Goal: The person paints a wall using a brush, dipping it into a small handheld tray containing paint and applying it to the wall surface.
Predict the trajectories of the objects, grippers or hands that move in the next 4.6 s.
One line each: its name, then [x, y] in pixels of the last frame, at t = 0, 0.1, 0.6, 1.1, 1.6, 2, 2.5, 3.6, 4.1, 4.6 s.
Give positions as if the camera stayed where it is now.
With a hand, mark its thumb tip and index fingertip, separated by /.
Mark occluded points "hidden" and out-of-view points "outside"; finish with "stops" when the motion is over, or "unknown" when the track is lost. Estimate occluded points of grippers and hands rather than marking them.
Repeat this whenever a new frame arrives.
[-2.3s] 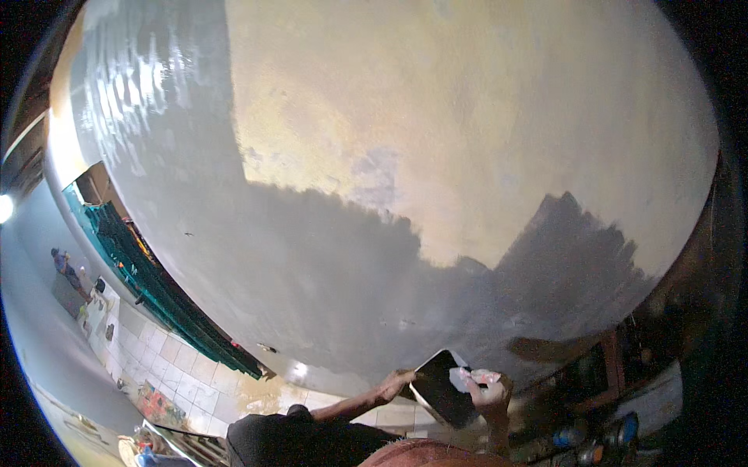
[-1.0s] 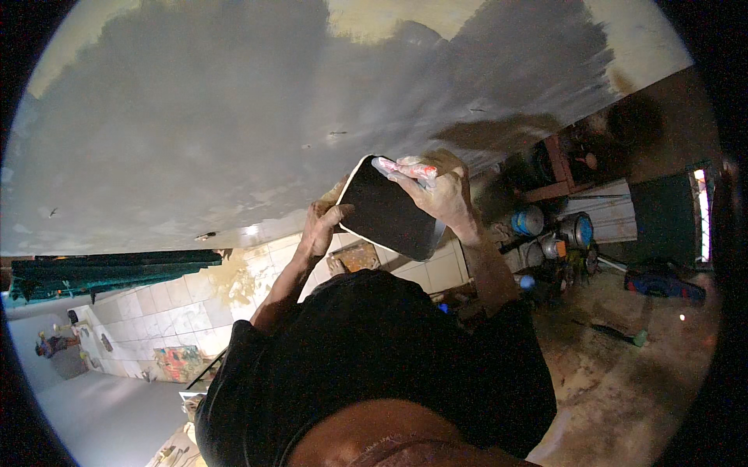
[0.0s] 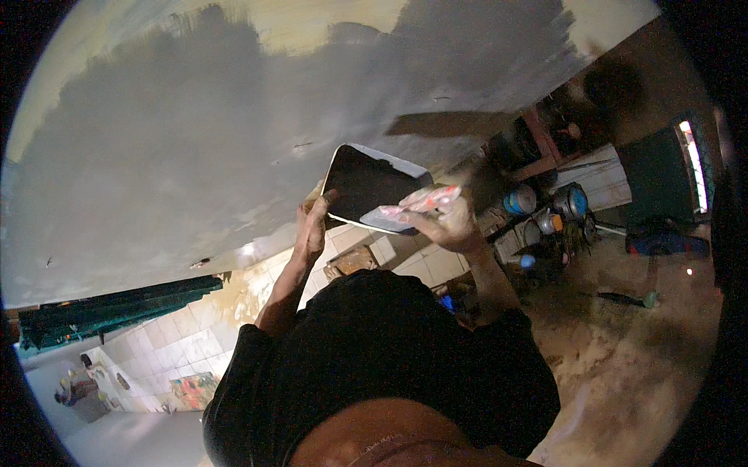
small rectangular paint tray: [374, 188] [374, 188] [376, 195] [374, 186] [376, 195] [381, 201] [372, 189] [369, 197] [357, 188] [309, 217]
pink and orange paintbrush: [411, 207] [421, 195] [434, 184] [420, 203] [386, 169] [390, 164] [404, 201] [411, 164] [412, 197] hidden
left hand: [326, 194]/[336, 186] [324, 196]/[333, 188] [321, 199]/[337, 198] [321, 193]/[331, 183] [333, 195]/[335, 181] [336, 203]/[336, 180] [320, 195]/[330, 182] [317, 201]/[325, 186] [310, 199]/[320, 188] [257, 247]/[271, 233]
right hand: [401, 219]/[403, 214] [417, 202]/[417, 196] [425, 188]/[427, 181] [412, 212]/[413, 203] [381, 180]/[385, 170] [384, 171]/[389, 164] [401, 207]/[401, 197] [395, 168]/[395, 157] [404, 203]/[408, 196] unknown

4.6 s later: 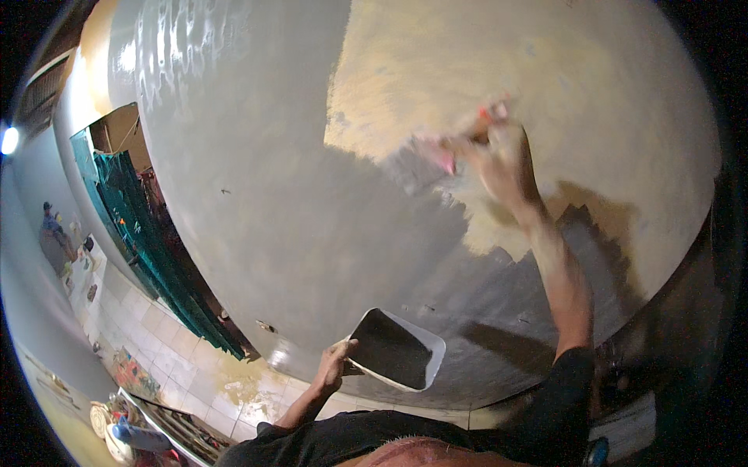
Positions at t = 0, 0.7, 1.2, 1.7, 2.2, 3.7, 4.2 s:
small rectangular paint tray: [395, 350] [331, 352] [312, 359] [306, 352] [298, 355] [302, 354] [314, 348]
pink and orange paintbrush: [450, 145] outside [347, 42] [324, 5] outside [265, 173] [322, 133]
left hand: [349, 342]/[360, 344] [290, 361]/[300, 360] [272, 368]/[283, 367] [267, 365]/[278, 364] [260, 369]/[273, 368] [259, 366]/[267, 354] [269, 359]/[282, 348]
right hand: [442, 140]/[457, 154] outside [322, 37]/[360, 31] [308, 9]/outside outside [253, 177]/[263, 178] [323, 207]/[332, 198]

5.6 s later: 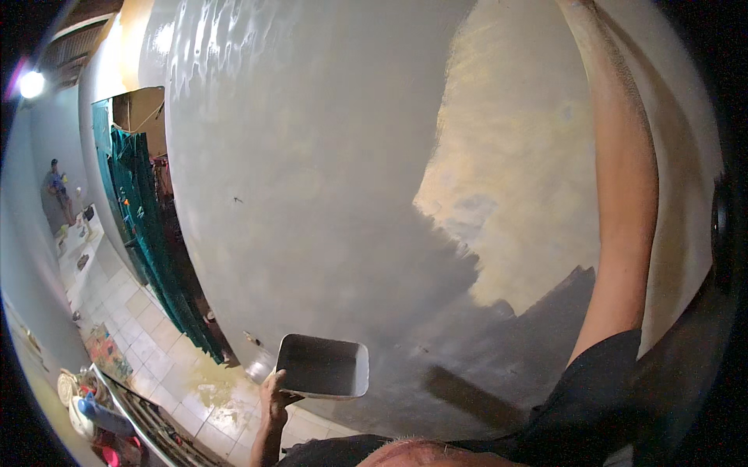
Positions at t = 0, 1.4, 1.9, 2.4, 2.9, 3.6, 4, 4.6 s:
small rectangular paint tray: [323, 367] [355, 366] [375, 368] [387, 383] [397, 378] [400, 384] [407, 381] [406, 382]
pink and orange paintbrush: hidden [414, 324] [372, 376] [416, 362] [417, 382] [427, 370] [447, 376] [446, 372]
left hand: [280, 372]/[286, 365] [306, 368]/[317, 362] [341, 375]/[349, 364] [351, 379]/[360, 373] [363, 366]/[372, 367] [364, 367]/[375, 370] [372, 363]/[382, 367] [375, 370]/[383, 372]
right hand: outside [399, 334]/[404, 325] [373, 382]/[370, 372] [414, 367]/[419, 359] [412, 386]/[417, 388] [424, 379]/[430, 373] [448, 381]/[440, 374] [451, 381]/[446, 367]

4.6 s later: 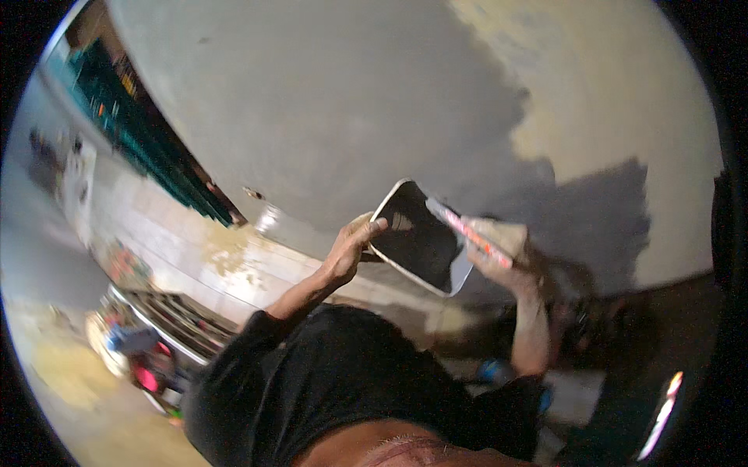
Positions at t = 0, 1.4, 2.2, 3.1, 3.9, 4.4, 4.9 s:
small rectangular paint tray: [418, 238] [389, 220] [316, 225] [299, 222] [320, 217] [325, 219] [344, 220]
pink and orange paintbrush: [467, 232] [519, 18] [451, 65] outside outside [469, 23] [456, 55]
left hand: [382, 222]/[391, 223] [335, 213]/[357, 208] [267, 239]/[286, 227] [250, 246]/[267, 229] [262, 233]/[283, 219] [276, 233]/[294, 220] [294, 223]/[311, 216]
right hand: [472, 244]/[468, 226] [509, 37]/[518, 27] [457, 77]/[445, 47] [451, 10]/outside [450, 34]/[464, 18] unknown

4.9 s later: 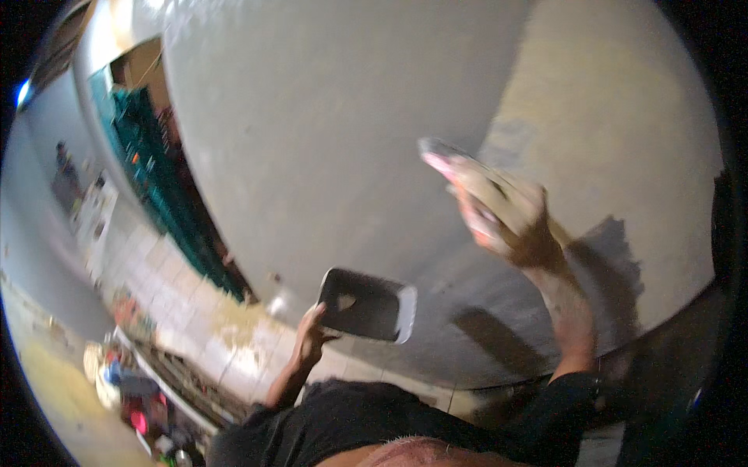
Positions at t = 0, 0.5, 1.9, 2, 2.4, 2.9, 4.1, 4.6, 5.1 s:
small rectangular paint tray: [366, 306] [367, 315] [410, 329] [410, 331] [411, 323] [421, 326] [426, 322] [404, 319] [352, 308]
pink and orange paintbrush: [458, 181] [443, 286] [440, 312] [443, 311] [449, 332] [451, 319] [464, 295] [527, 183] hidden
left hand: [321, 305]/[336, 301] [319, 313]/[333, 307] [370, 312]/[381, 313] [369, 312]/[379, 312] [372, 307]/[384, 309] [391, 310]/[399, 310] [391, 306]/[400, 302] [359, 307]/[374, 305] [306, 310]/[322, 302]
right hand: [465, 194]/[459, 167] [443, 295]/[445, 289] [437, 318]/[441, 311] [440, 319]/[444, 311] [446, 344]/[452, 332] [450, 325]/[451, 319] [464, 303]/[465, 297] [523, 192]/[520, 181] [590, 3]/[592, 9]

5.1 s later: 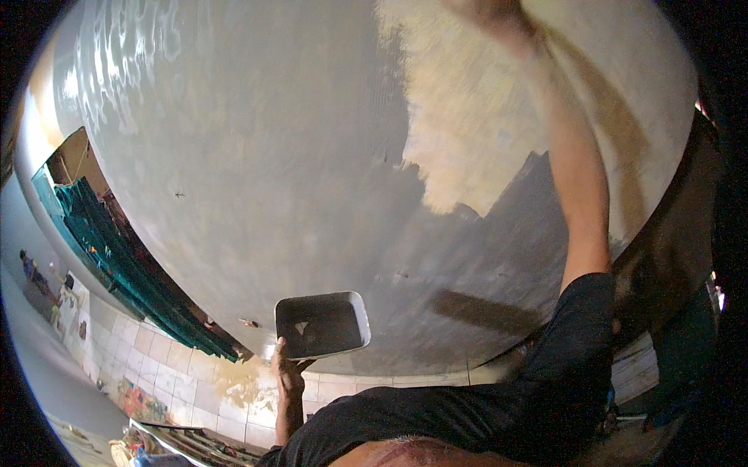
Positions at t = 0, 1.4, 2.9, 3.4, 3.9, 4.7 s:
small rectangular paint tray: [321, 326] [304, 323] [335, 314] [382, 316] [419, 322] [421, 325]
pink and orange paintbrush: hidden [392, 134] hidden [404, 307] [425, 317] [441, 301]
left hand: [280, 341]/[294, 330] [259, 343]/[274, 332] [286, 329]/[302, 318] [337, 314]/[352, 309] [383, 316]/[392, 313] [386, 308]/[399, 312]
right hand: outside [384, 141]/[387, 127] [447, 26]/[451, 6] [405, 313]/[402, 303] [422, 321]/[423, 312] [436, 298]/[446, 298]

